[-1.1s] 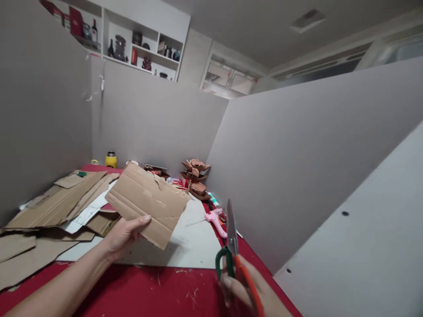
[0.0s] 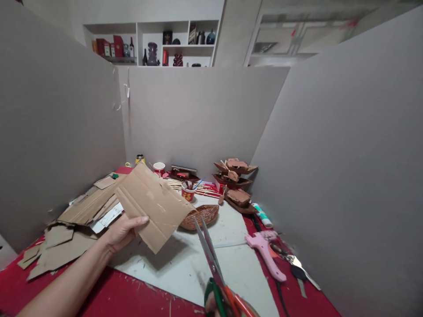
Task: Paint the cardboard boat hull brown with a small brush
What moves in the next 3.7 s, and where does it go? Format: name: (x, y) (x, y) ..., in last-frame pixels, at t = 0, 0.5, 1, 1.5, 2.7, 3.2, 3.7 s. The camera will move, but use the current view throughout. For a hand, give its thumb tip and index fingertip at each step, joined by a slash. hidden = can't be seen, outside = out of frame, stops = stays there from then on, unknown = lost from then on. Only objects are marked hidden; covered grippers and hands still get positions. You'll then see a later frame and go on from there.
brown rectangular cardboard piece: (153, 205) (152, 214) (153, 214) (161, 219) (141, 221) (145, 244) (175, 209)
scissors with red and green handles: (210, 273) (205, 274) (206, 265) (210, 249) (208, 258) (201, 291) (209, 262)
left hand: (148, 218)/(150, 201) (144, 226)/(152, 208) (146, 227)/(155, 209) (164, 235)/(169, 229) (123, 227)/(132, 219) (130, 231)/(141, 220) (155, 237)/(162, 228)

